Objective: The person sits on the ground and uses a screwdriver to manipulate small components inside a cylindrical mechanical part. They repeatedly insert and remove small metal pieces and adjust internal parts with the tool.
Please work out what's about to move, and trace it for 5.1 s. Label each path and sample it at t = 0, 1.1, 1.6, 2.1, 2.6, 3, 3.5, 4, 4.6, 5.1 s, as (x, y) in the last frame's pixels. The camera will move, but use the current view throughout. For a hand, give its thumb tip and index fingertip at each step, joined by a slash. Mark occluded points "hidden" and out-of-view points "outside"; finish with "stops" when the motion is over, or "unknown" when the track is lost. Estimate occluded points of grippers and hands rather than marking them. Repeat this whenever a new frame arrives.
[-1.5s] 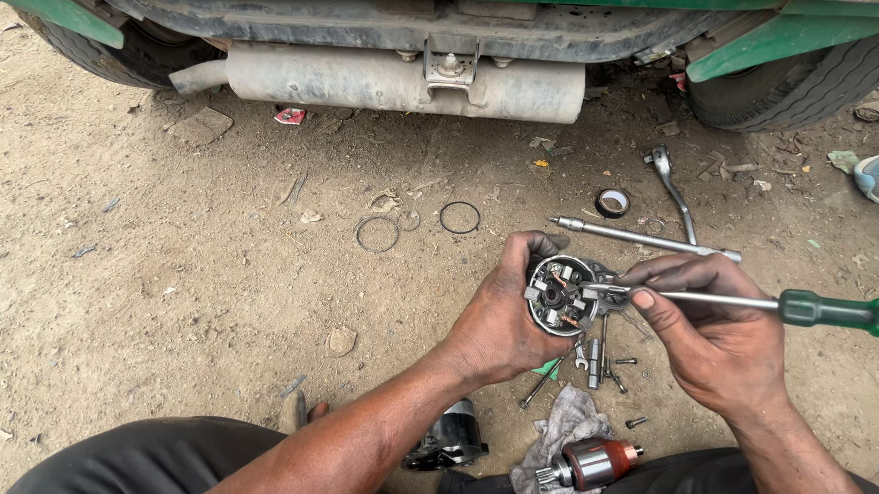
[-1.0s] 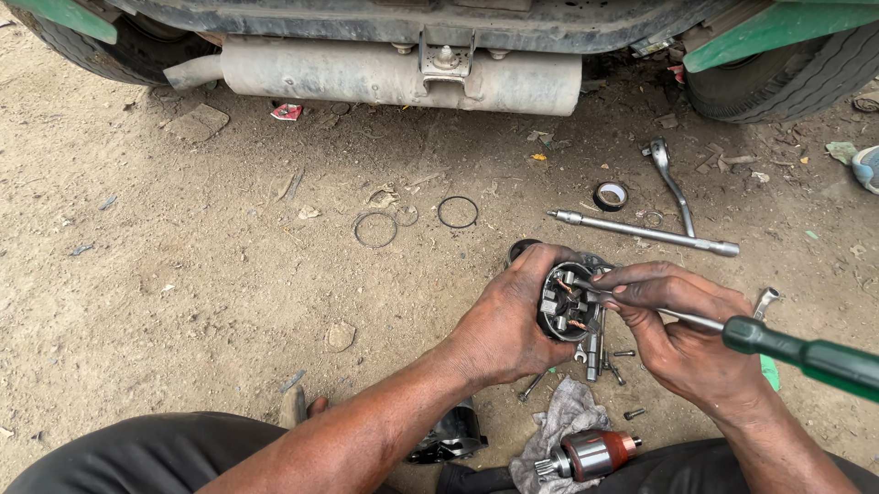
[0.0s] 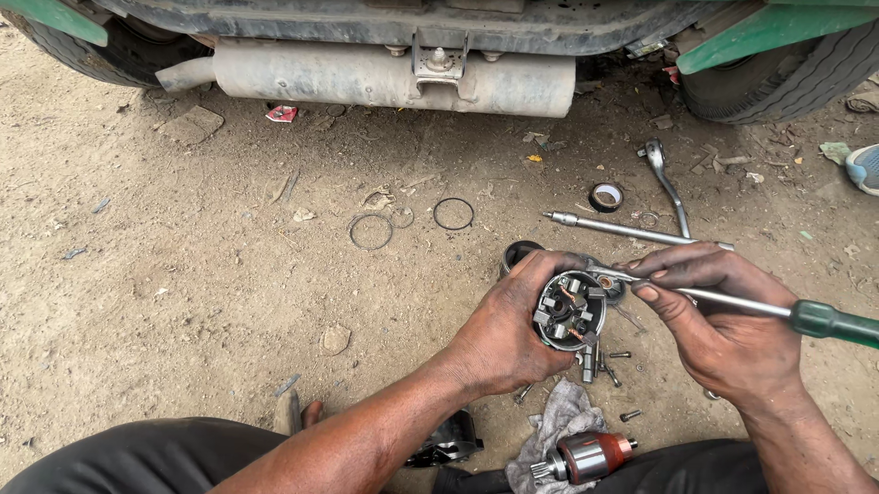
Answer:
round starter motor brush holder housing: (569, 310) (574, 314) (569, 297) (609, 353) (553, 280) (561, 294) (567, 305) (582, 319) (580, 314) (566, 315)
green-handled screwdriver: (776, 312) (737, 327) (647, 412) (693, 359) (780, 320) (752, 308) (738, 327) (762, 349) (744, 395) (687, 416)
left hand: (582, 357)/(583, 270) (587, 367)/(571, 279) (584, 354)/(561, 273) (612, 410)/(598, 303) (585, 335)/(550, 238) (572, 344)/(556, 256) (578, 356)/(569, 265) (591, 383)/(582, 283) (597, 378)/(583, 280) (589, 374)/(587, 279)
right hand: (650, 295)/(664, 296) (614, 302)/(614, 301) (606, 352)/(589, 326) (648, 283)/(640, 289) (660, 286)/(671, 279) (628, 294)/(633, 293) (604, 309)/(611, 297) (619, 312)/(624, 308) (620, 323)/(619, 322) (632, 353)/(602, 336)

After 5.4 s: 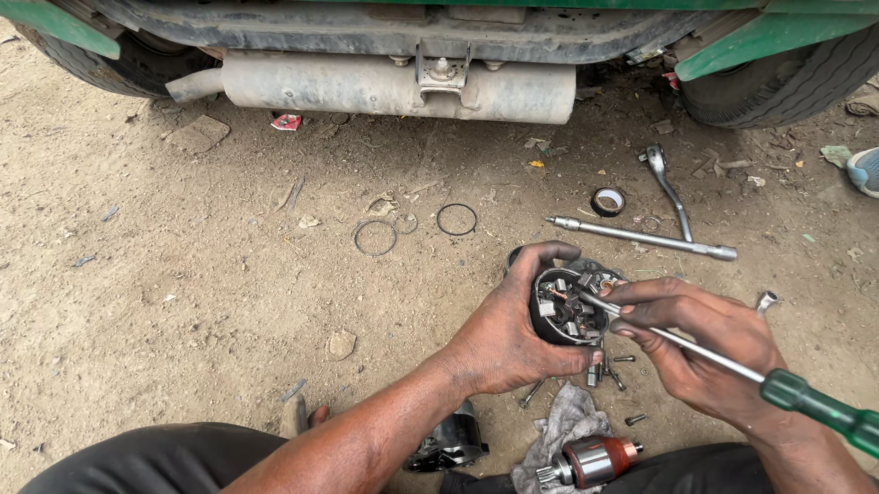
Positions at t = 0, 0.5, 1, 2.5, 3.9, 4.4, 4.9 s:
round starter motor brush holder housing: (567, 306) (549, 289) (570, 319) (566, 317) (550, 318) (545, 317) (560, 327)
green-handled screwdriver: (755, 377) (651, 308) hidden hidden hidden (523, 366) hidden
left hand: (599, 368)/(571, 253) (578, 343)/(552, 250) (591, 374)/(574, 263) (575, 366)/(579, 260) (575, 291)/(577, 279) (528, 279)/(555, 275) (537, 294)/(564, 289)
right hand: (628, 331)/(632, 320) (630, 369)/(640, 376) (604, 309)/(602, 280) (574, 318)/(578, 298) (592, 316)/(591, 295) (583, 323)/(573, 313) (557, 348)/(569, 311)

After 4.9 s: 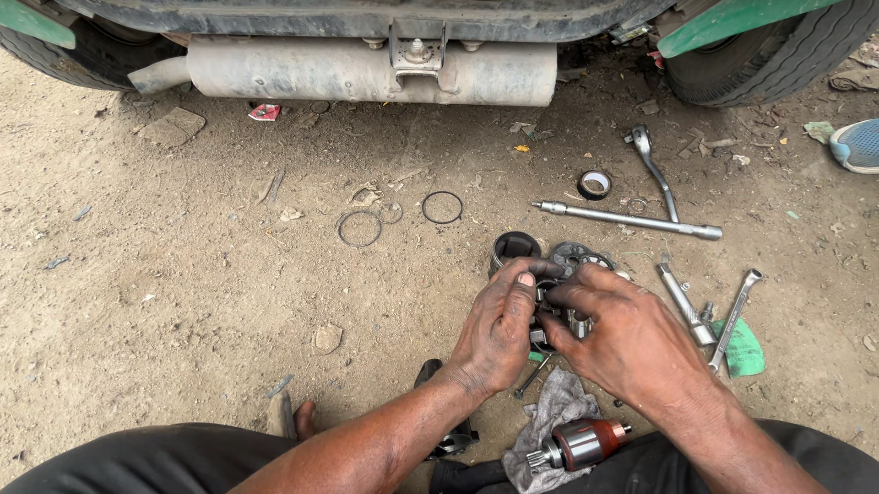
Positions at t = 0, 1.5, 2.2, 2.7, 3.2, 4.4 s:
round starter motor brush holder housing: (549, 310) (541, 312) (540, 304) (546, 305) (552, 302) (501, 279)
left hand: (525, 277)/(553, 271) (564, 284)/(569, 273) (517, 290)/(548, 251) (531, 290)/(555, 254) (531, 292)/(558, 254) (521, 270)/(525, 250)
right hand: (548, 331)/(559, 294) (587, 286)/(585, 271) (555, 321)/(558, 298) (551, 318)/(559, 301) (553, 320)/(562, 299) (538, 330)/(540, 315)

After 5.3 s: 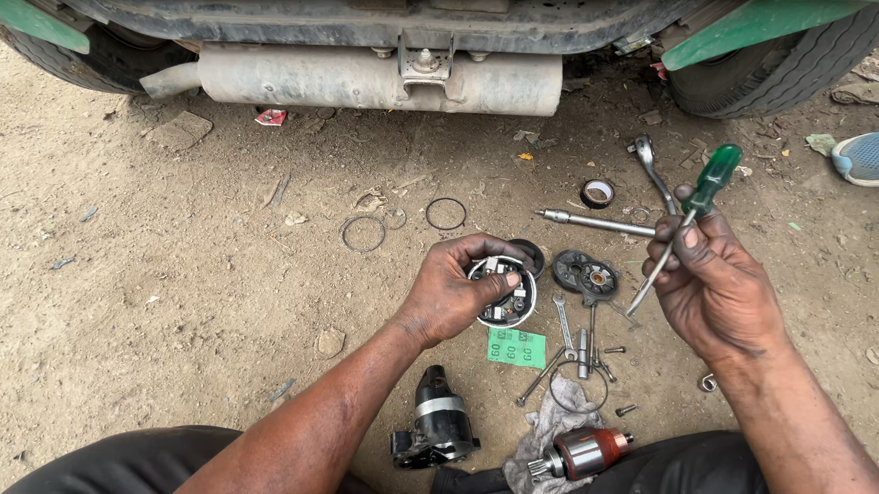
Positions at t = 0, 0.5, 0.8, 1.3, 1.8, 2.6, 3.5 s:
round starter motor brush holder housing: (501, 291) (523, 311) (527, 314) (532, 318) (533, 320) (535, 316) (519, 257)
green-handled screwdriver: (685, 224) (707, 252) (700, 250) (714, 290) (704, 318) (695, 336) (663, 277)
left hand: (517, 283)/(522, 262) (542, 305)/(549, 287) (546, 311)/(554, 291) (550, 313)/(558, 291) (547, 314)/(557, 293) (544, 311)/(556, 286) (527, 307)/(517, 215)
right hand: (690, 232)/(680, 208) (667, 263)/(686, 235) (658, 265)/(679, 233) (594, 309)/(590, 301) (581, 308)/(582, 312) (576, 310)/(577, 308) (609, 339)/(614, 344)

